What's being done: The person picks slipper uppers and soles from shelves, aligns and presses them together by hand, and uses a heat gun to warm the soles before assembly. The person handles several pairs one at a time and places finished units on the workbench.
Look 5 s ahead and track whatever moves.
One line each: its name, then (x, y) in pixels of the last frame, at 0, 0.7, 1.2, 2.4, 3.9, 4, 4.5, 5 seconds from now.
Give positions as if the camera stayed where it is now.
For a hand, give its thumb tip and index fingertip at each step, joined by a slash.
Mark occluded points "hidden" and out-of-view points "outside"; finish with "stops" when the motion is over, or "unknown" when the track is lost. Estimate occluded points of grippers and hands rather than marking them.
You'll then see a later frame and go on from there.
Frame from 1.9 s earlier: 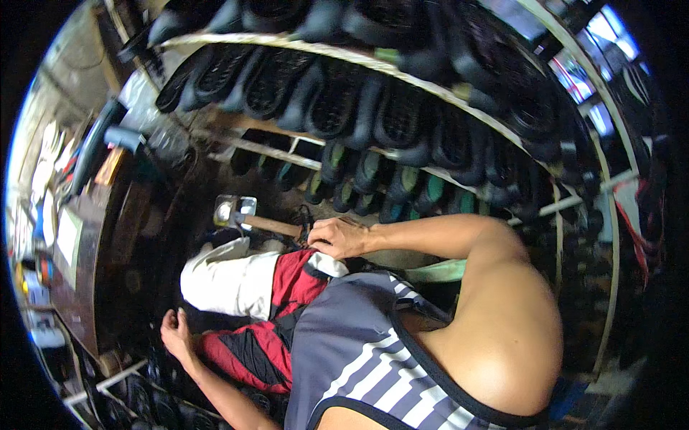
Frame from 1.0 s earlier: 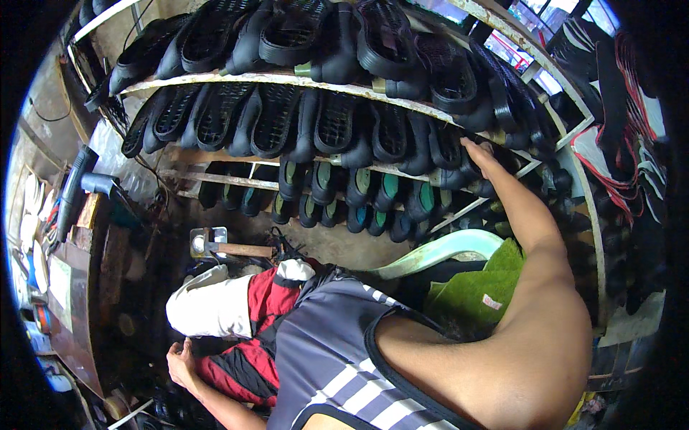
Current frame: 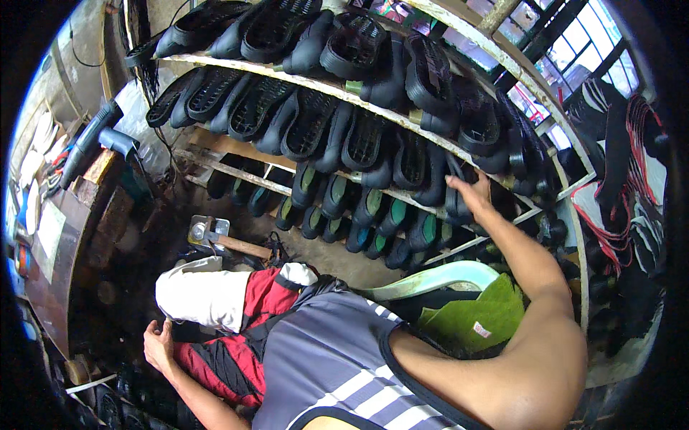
black rubber sole with blue strip: (461, 175) (146, 304) (77, 362) (50, 304) stops
black rubber sole with blue strip: hidden (153, 287) (70, 297) (58, 260) stops
black shoe upper with yellow underside: hidden hidden hidden hidden (485, 216) (489, 229) (428, 227) (341, 223)
left hand: (167, 323)/(151, 324) (182, 344)/(155, 305) (65, 366)/(67, 350) (174, 336)/(161, 332) (173, 328)/(160, 327) (175, 328)/(162, 328) (179, 328)/(165, 328) (178, 318)/(169, 319)
right hand: (450, 179)/(472, 165) (209, 325)/(166, 271) (68, 233)/(36, 254) (229, 304)/(206, 309) (480, 208)/(488, 206) (487, 224)/(490, 219) (508, 272)/(509, 256) (357, 235)/(342, 203)

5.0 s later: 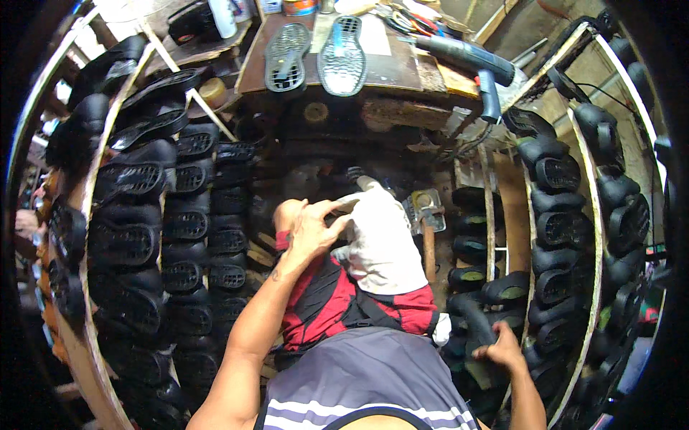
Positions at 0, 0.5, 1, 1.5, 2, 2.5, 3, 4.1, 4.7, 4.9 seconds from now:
black shoe upper with yellow underside: (479, 335) (341, 232) (342, 252) (342, 252) (342, 252) (342, 252) (340, 248) (339, 243) (339, 239) (344, 236)
left hand: (350, 221)/(342, 208) (334, 229)/(303, 202) (305, 220)/(286, 181) (230, 18)/outside (200, 11)/outside (220, 41)/(193, 8) (311, 186)/(301, 170) (323, 217)/(301, 169) (323, 204)/(310, 169) (328, 202)/(315, 168)
right hand: (475, 355)/(496, 329) (334, 280)/(378, 215) (385, 245)/(385, 231) (375, 244)/(369, 236) (368, 244)/(365, 237) (366, 243)/(363, 235) (366, 244)/(362, 235) (370, 242)/(366, 233) (368, 238)/(365, 229) (372, 235)/(367, 227)

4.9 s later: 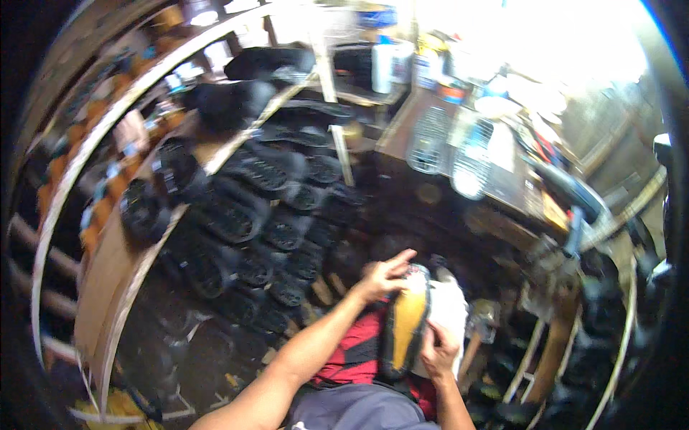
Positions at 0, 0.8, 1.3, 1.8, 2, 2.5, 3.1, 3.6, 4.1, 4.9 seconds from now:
black rubber sole with blue strip: (430, 140) (430, 140) (430, 140) (430, 140) (430, 140) (430, 140) (430, 140) (430, 140) (416, 156) (53, 146)
black rubber sole with blue strip: (473, 159) (473, 159) (473, 159) (473, 159) (473, 159) (473, 159) (473, 159) (473, 159) (462, 173) (194, 24)
black shoe upper with yellow underside: (407, 320) (410, 317) (377, 338) (389, 337) (388, 335) (385, 338) (384, 337) (390, 336) stops
left hand: (407, 286)/(409, 252) (414, 281)/(414, 253) (359, 270)/(373, 260) (380, 268)/(392, 264) (379, 268)/(391, 260) (377, 283)/(388, 275) (378, 280)/(389, 279) (372, 235)/(381, 237) (388, 169)/(397, 184) (71, 164)/(95, 153)
right hand: (429, 329)/(428, 322) (431, 335)/(431, 327) outside unknown

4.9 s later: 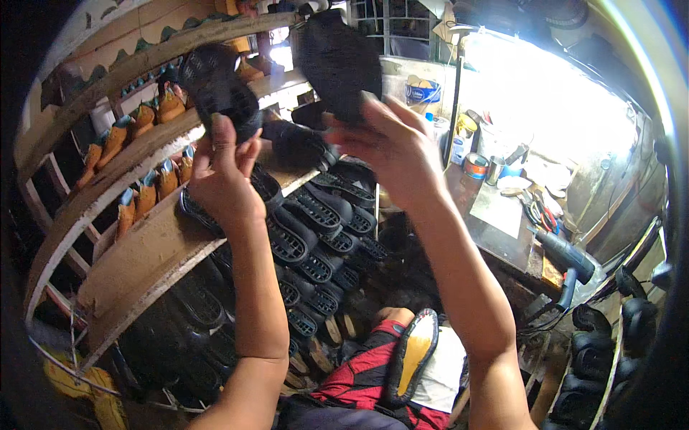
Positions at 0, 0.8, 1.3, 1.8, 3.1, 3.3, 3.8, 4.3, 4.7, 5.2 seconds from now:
black rubber sole with blue strip: (591, 319) (591, 319) (598, 326) (541, 318) (456, 223) (464, 212) (462, 213) (456, 205) (468, 212) (468, 212)
black rubber sole with blue strip: (594, 360) (594, 360) (594, 360) (594, 360) (582, 342) (568, 273) (491, 237) (501, 228) stops
black rubber sole with blue strip: (578, 410) (578, 410) (578, 410) (578, 410) (578, 410) (578, 410) (578, 410) (578, 410) (584, 410) (530, 325)
left hand: (221, 118)/(230, 124) (365, 265)/(364, 256) (454, 325)/(458, 313) (490, 329)/(497, 326) (446, 215)/(457, 219) (457, 201)/(462, 204) (457, 203)/(454, 202) (459, 193)/(450, 183) (503, 289)/(507, 276) (527, 316)/(527, 341)
right hand: (371, 97)/(350, 101) (569, 315)/(571, 317) (575, 318)/(593, 303) (488, 371)/(515, 345) (578, 359)/(599, 325) (555, 280)/(583, 249) (494, 188)/(506, 184) (505, 304)/(515, 298) (551, 401)/(592, 384) (478, 393)/(506, 359)

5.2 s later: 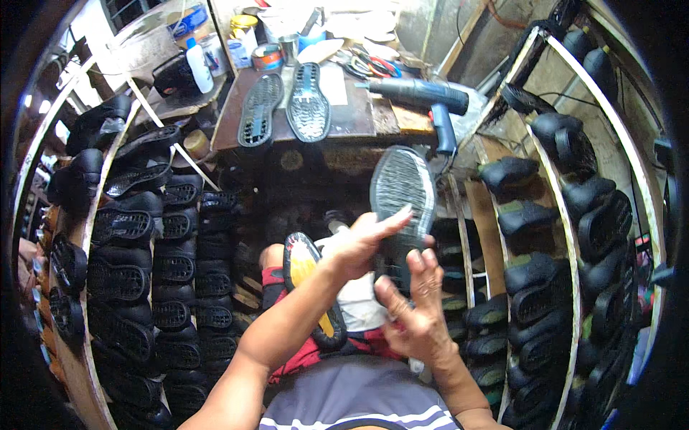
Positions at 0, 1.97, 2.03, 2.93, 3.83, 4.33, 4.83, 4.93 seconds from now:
black rubber sole with blue strip: (403, 215) (285, 84) (285, 84) (285, 84) (285, 84) (281, 85) (273, 87) (275, 87)
black rubber sole with blue strip: (540, 301) (540, 301) (535, 293) (406, 233) (277, 120) stops
left hand: (394, 201)/(417, 223) (271, 244)/(266, 215) (269, 251)/(264, 225) (363, 276)/(365, 240) (223, 127)/(220, 128) (257, 72)/(240, 83) (245, 71)/(228, 92) (244, 78)/(225, 92)
right hand: (394, 313)/(395, 273) (523, 276)/(545, 271) (535, 280)/(562, 282) (437, 291)/(432, 265) (297, 105)/(302, 79) (303, 105)/(309, 71) (306, 98)/(300, 65) (302, 95)/(300, 62)

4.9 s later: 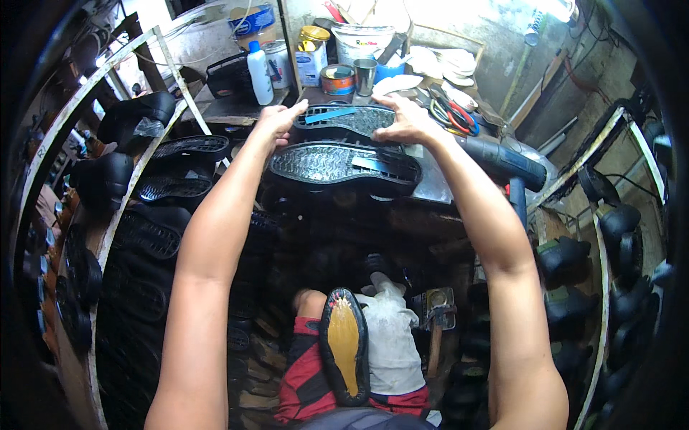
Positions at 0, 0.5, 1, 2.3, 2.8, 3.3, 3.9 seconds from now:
black rubber sole with blue strip: (344, 119) (359, 118) stops
black rubber sole with grid heel: hidden outside (548, 427) (441, 329) (325, 267) (325, 140) (327, 139)
black rubber sole with grid heel: hidden outside hidden outside (546, 253) (391, 137) (382, 140)
left hand: (312, 102)/(286, 111) (354, 241)/(355, 221) (418, 322)/(426, 303) (403, 294)/(458, 327) (311, 285)/(341, 279) (331, 108)/(335, 110) (301, 245)/(290, 232)
right hand: (375, 137)/(376, 96) (482, 358)/(490, 343) (554, 407)/(573, 414) outside (491, 335)/(556, 269) (423, 106)/(376, 89) (417, 236)/(409, 217)

